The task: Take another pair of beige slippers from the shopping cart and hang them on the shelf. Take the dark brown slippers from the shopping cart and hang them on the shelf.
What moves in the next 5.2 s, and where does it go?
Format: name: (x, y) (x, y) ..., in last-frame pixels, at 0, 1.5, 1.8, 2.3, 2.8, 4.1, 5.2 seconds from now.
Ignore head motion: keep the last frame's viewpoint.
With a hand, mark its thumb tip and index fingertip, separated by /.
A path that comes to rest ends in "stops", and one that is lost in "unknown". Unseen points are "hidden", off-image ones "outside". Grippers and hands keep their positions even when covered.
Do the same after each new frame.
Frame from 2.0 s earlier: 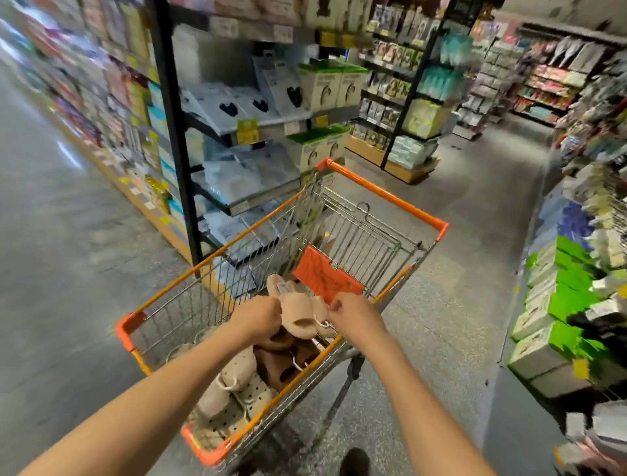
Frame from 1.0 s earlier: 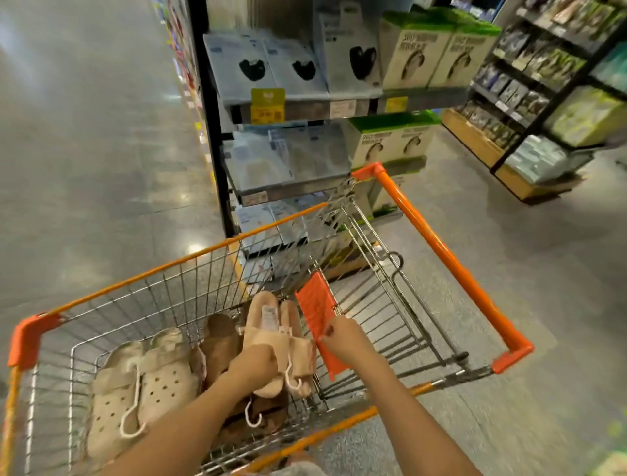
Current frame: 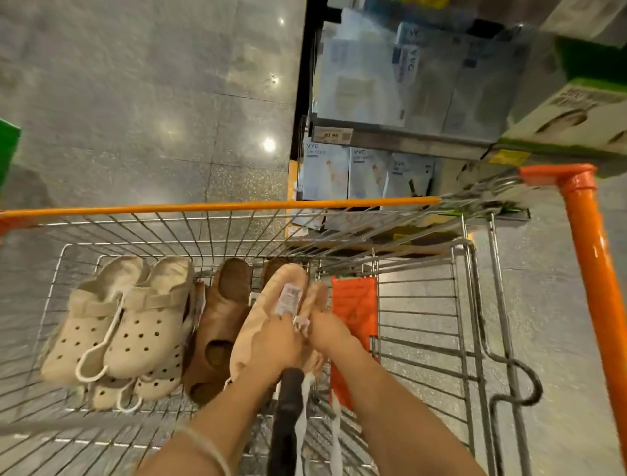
pair of beige slippers: (279, 324) (65, 327) hidden hidden hidden hidden hidden
left hand: (299, 326)/(291, 317) outside unknown
right hand: (308, 326)/(308, 316) (79, 336)/(73, 328) unknown

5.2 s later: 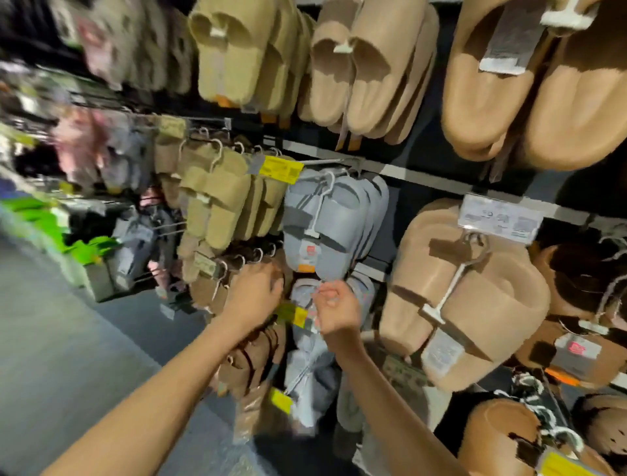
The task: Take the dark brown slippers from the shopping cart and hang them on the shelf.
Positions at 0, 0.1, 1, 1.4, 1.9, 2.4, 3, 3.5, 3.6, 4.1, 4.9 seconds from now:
left hand: (280, 278)/(274, 277) (225, 287)/(220, 288) outside outside outside outside outside outside outside outside unknown
right hand: (315, 295)/(317, 292) (264, 298)/(268, 289) outside outside outside outside outside outside outside outside unknown

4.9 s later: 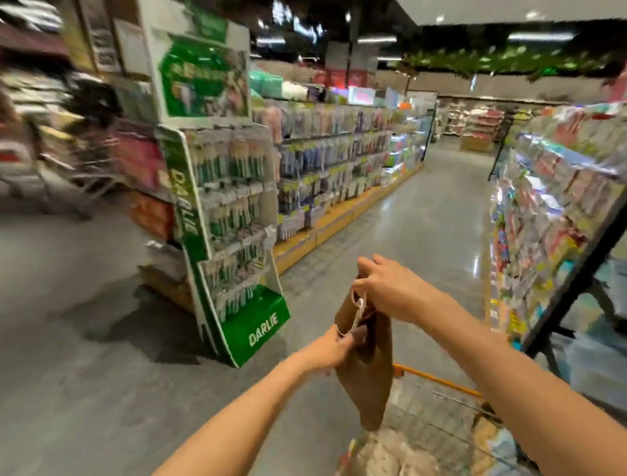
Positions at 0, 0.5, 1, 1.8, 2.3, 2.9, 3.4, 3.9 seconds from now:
pair of dark brown slippers: (365, 353) (144, 321) outside outside outside hidden hidden hidden
left hand: (363, 327)/(349, 333) (116, 291)/(95, 296) outside outside unknown
right hand: (369, 296)/(358, 291) (122, 255)/(122, 257) outside outside unknown

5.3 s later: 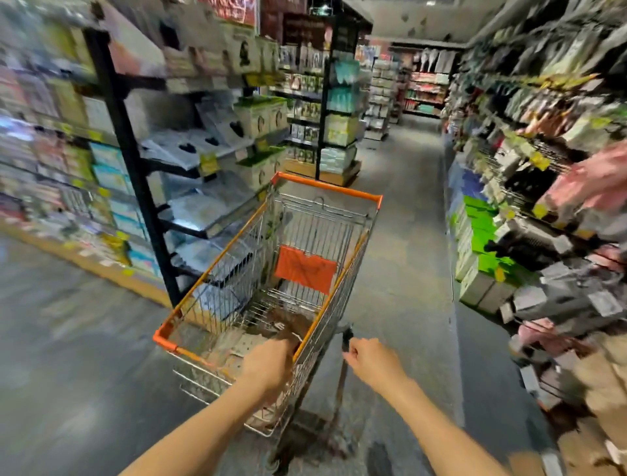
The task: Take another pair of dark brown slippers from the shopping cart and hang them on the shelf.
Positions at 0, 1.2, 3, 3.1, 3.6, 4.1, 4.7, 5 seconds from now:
pair of dark brown slippers: (284, 326) (284, 326) (281, 335) (281, 335) (277, 298) (284, 244) (419, 182) (607, 278)
left hand: (283, 356)/(284, 355) (268, 288)/(267, 292) (291, 328)/(290, 327) (289, 328)/(291, 328) (271, 304)/(265, 300) (274, 248)/(276, 249) (421, 163)/(419, 160) (622, 233)/(602, 235)
right hand: (344, 350)/(358, 362) (302, 285)/(303, 289) (305, 340)/(305, 341) (310, 338)/(308, 341) (293, 289)/(286, 293) (286, 225)/(282, 224) (444, 126)/(433, 118) outside

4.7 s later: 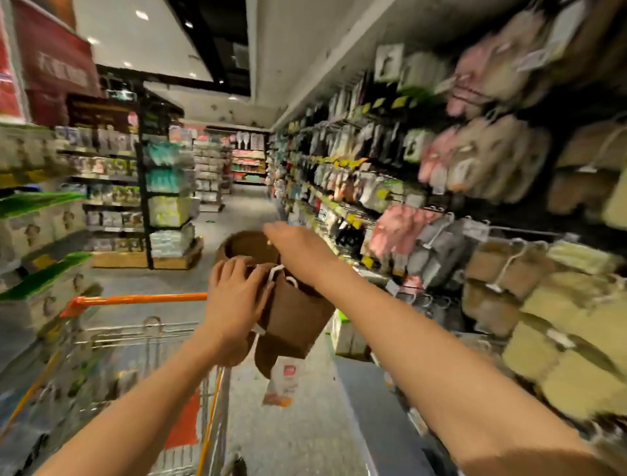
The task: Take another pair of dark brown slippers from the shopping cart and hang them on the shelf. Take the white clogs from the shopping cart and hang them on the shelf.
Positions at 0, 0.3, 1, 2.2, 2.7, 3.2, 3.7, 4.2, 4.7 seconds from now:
pair of dark brown slippers: (274, 304) (483, 379) hidden hidden hidden hidden hidden hidden hidden
left hand: (270, 282)/(266, 274) (468, 330)/(451, 329) unknown
right hand: (283, 241)/(268, 232) (495, 279)/(479, 262) unknown

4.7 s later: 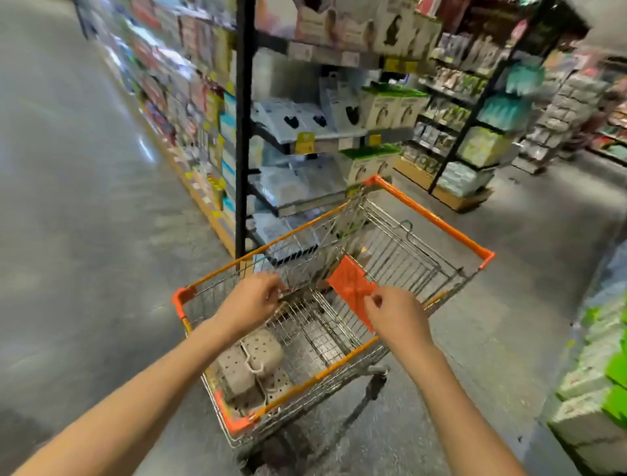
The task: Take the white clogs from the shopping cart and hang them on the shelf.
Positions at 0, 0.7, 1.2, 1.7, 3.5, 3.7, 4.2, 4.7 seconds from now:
pair of white clogs: (248, 358) (248, 358) (248, 361) (252, 374) hidden hidden hidden hidden
left hand: (275, 288)/(283, 288) (255, 334)/(258, 330) (243, 347)/(241, 348) (260, 358)/(257, 363) unknown
right hand: (370, 292)/(374, 314) (287, 302)/(290, 309) (233, 323)/(240, 319) (237, 347)/(231, 325) unknown

